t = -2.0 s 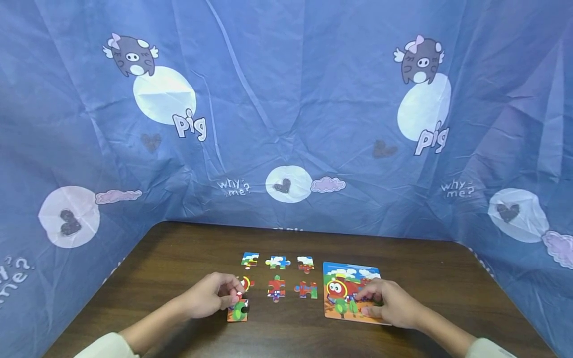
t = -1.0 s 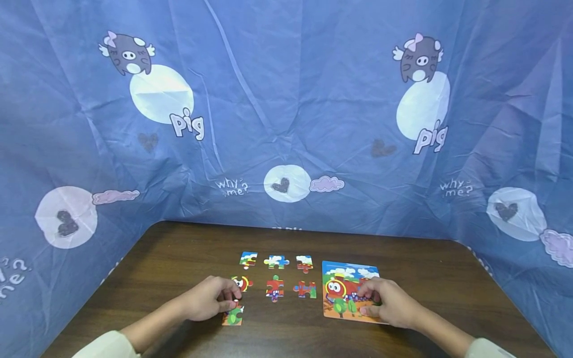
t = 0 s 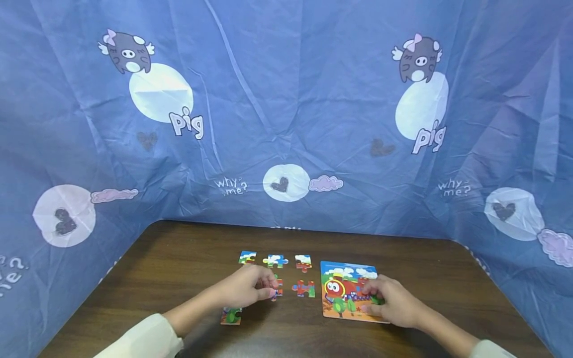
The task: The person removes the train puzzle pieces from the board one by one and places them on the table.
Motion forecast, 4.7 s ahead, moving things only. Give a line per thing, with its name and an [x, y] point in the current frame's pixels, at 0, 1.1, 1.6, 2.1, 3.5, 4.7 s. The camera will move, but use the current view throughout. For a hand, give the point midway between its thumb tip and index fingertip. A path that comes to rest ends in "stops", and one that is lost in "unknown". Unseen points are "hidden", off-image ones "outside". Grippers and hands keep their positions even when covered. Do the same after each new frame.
orange edge puzzle piece with green trees: [355, 309] [355, 309] [355, 309] [354, 307] [349, 302] [299, 301]
left hand: [274, 286] [330, 288] [344, 294] [344, 298] [337, 286] [290, 287]

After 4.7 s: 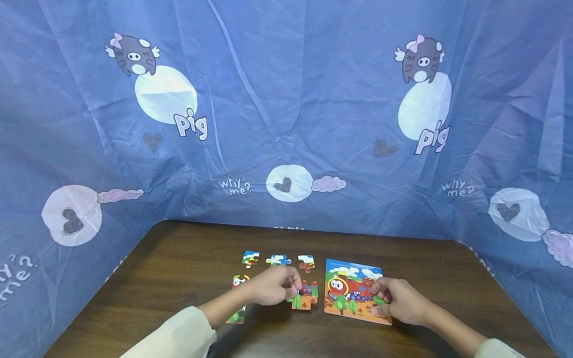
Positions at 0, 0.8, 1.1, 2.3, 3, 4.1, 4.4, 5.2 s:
orange edge puzzle piece with green trees: [302, 300] [277, 314] [276, 314] [276, 317] [271, 317] stops
left hand: [294, 287] [271, 298] [270, 299] [274, 302] [311, 296] [360, 301] stops

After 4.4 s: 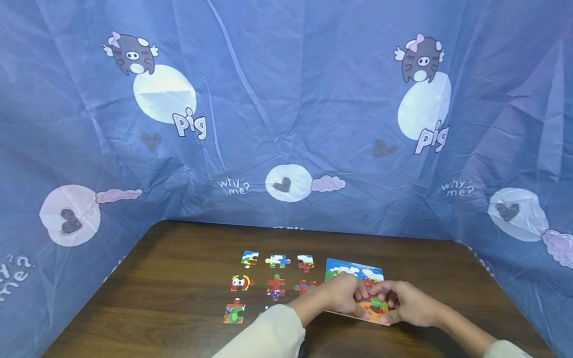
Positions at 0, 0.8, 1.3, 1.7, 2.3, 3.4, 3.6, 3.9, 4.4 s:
orange corner puzzle piece with brown rock: [378, 310] [377, 309] [373, 307] [366, 298] [338, 293] [307, 319] stops
left hand: [360, 301] [360, 299] [359, 293] [353, 284] [327, 279] [299, 305] stops

